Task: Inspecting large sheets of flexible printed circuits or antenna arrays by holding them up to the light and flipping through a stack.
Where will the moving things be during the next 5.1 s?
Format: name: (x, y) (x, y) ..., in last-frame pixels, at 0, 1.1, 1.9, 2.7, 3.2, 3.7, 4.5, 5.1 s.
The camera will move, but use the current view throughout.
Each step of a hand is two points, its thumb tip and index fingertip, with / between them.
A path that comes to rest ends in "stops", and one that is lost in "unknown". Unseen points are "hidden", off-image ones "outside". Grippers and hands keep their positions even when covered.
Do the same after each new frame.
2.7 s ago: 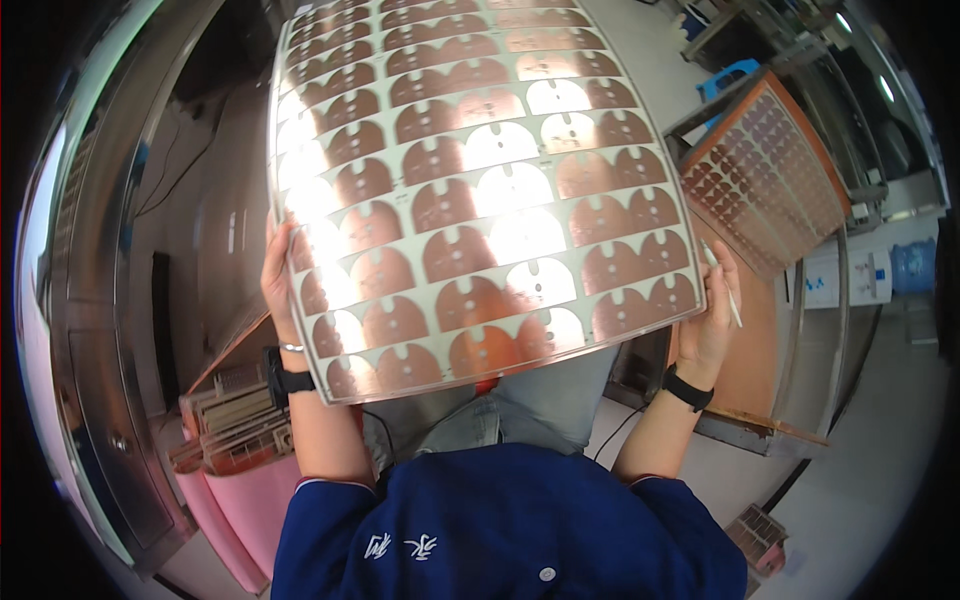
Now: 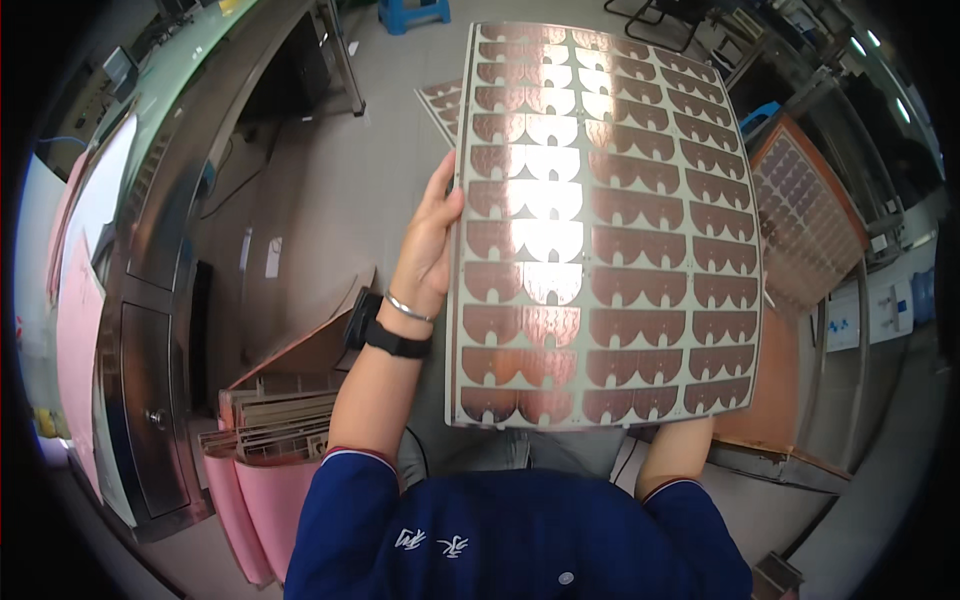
copper-patterned circuit sheet: (615, 225) (617, 212) (623, 196) (619, 168) (627, 167) (613, 200) (605, 206) (606, 231)
thin white pen: hidden (797, 333) (758, 338) (737, 332) (740, 346) (757, 335) stops
left hand: (463, 189)/(464, 154) (470, 180)/(472, 165) (473, 147)/(484, 136) (471, 164)/(474, 146) (469, 170)/(474, 148) (476, 164)/(482, 141) (479, 150)/(488, 131) (486, 157)/(487, 140)
right hand: (743, 296)/(736, 266) (786, 310)/(784, 285) (744, 318)/(736, 304) (722, 319)/(718, 308) (727, 325)/(722, 313) (743, 314)/(738, 299) (736, 310)/(730, 296) (742, 308)/(731, 294)

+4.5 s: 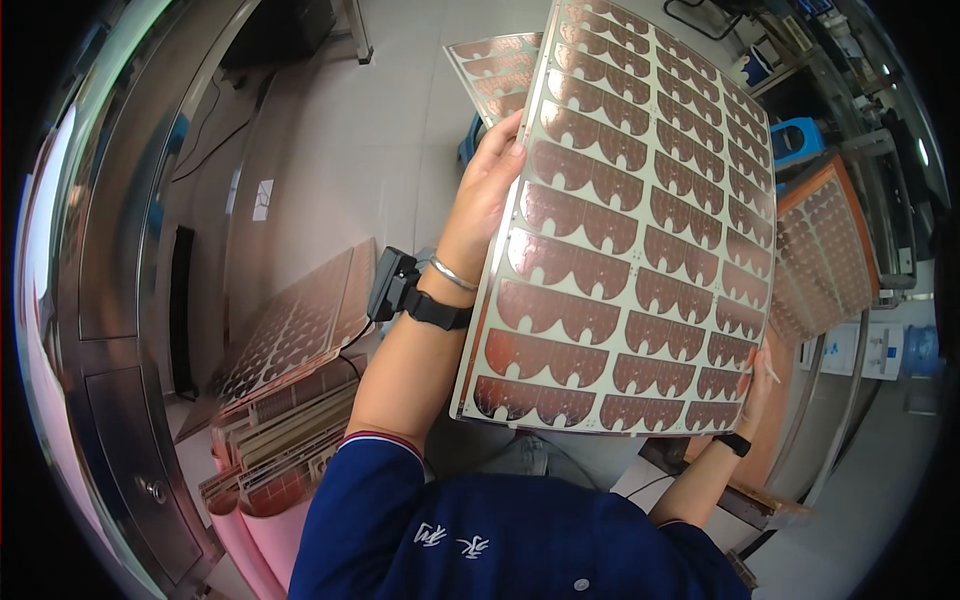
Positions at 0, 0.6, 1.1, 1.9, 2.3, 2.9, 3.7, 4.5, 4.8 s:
copper-patterned circuit sheet: (660, 225) (655, 254) (651, 272) (664, 277) (711, 141) (686, 191) (666, 255) (632, 248) (622, 254)
thin white pen: (771, 371) (777, 378) (784, 386) (808, 376) (797, 359) (782, 336) hidden (744, 365) (750, 368)
left hand: (526, 141)/(537, 112) (527, 144)/(526, 118) (508, 170)/(511, 147) (501, 178)/(531, 178) (583, 200)/(599, 179) (513, 226)/(573, 218) (487, 267)/(503, 226) (502, 243)/(517, 214) (489, 241)/(507, 216)
right hand: (761, 349)/(755, 329) (770, 354)/(759, 332) (775, 362)/(769, 339) (797, 353)/(785, 328) (660, 336)/(655, 302) (789, 291)/(783, 275) (782, 313)/(762, 296) (734, 353)/(731, 325) (738, 353)/(732, 326)

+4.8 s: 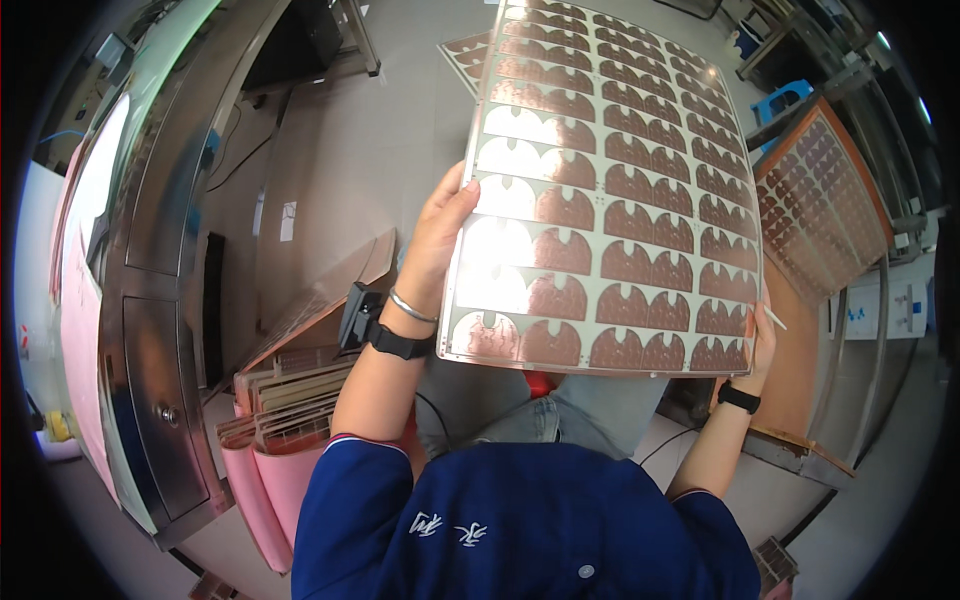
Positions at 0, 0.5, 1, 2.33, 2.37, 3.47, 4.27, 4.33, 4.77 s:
copper-patterned circuit sheet: (622, 192) (640, 194) (680, 193) (793, 272) (795, 266) (841, 211) (821, 198) stops
copper-patterned circuit sheet: (466, 60) (466, 60) (466, 60) (466, 60) (466, 60) (466, 60) (602, 94) (598, 91) (566, 68)
thin white pen: (774, 318) (780, 320) (777, 323) hidden hidden (793, 206) (749, 214) (754, 217) (770, 222)
left hand: (477, 179)/(495, 157) (460, 195)/(473, 170) (451, 194)/(467, 171) (489, 98)/(493, 91) (492, 99)/(496, 92) (476, 100)/(479, 97) (498, 122)/(492, 123) (495, 115)/(492, 115) (480, 89)/(484, 88)
right hand: (760, 302)/(751, 274) (766, 303)/(761, 270) (766, 306)/(760, 267) (829, 302)/(829, 301) (834, 291)/(833, 293) (769, 181)/(797, 187) (735, 197)/(738, 189) (740, 200)/(743, 191) (758, 201)/(758, 193)

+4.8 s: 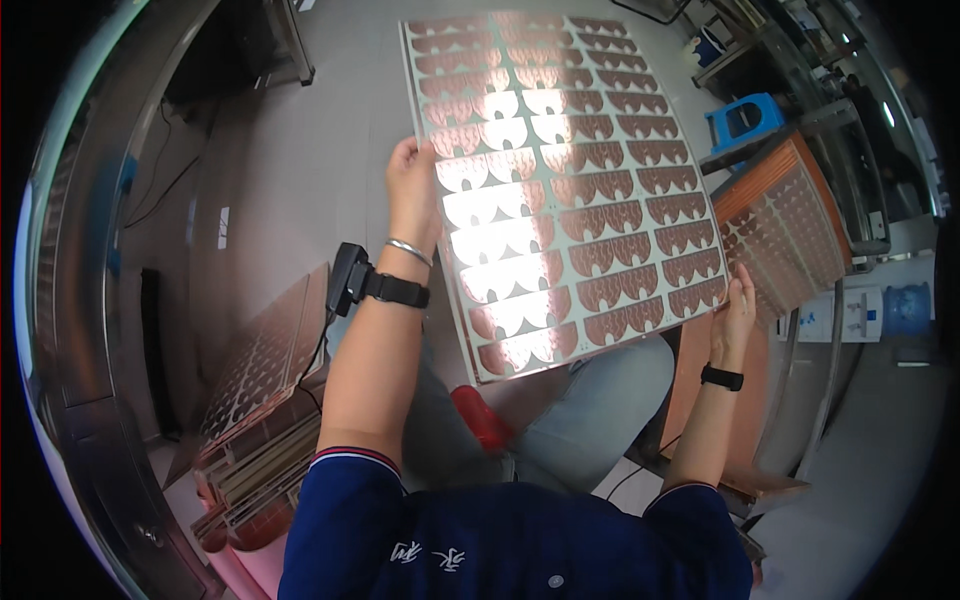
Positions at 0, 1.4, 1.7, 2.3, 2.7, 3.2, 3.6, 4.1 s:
copper-patterned circuit sheet: (578, 187) (584, 197) (585, 196) (590, 178) (606, 176) (627, 184) (623, 181) (620, 180)
thin white pen: (744, 300) (752, 335) (737, 332) (724, 328) (736, 338) (748, 335) (752, 344) (764, 355)
left hand: (432, 144)/(436, 139) (447, 149)/(451, 136) (445, 139)/(454, 129) (447, 137)/(455, 123) (447, 144)/(460, 131) (454, 162)/(465, 150) (450, 155)/(459, 140) (451, 153)/(460, 138)
right hand: (736, 279)/(735, 265) (747, 309)/(751, 297) (729, 307)/(736, 297) (713, 305)/(716, 296) (724, 307)/(712, 307) (743, 301)/(733, 301) (751, 313)/(739, 312) (761, 321)/(745, 321)

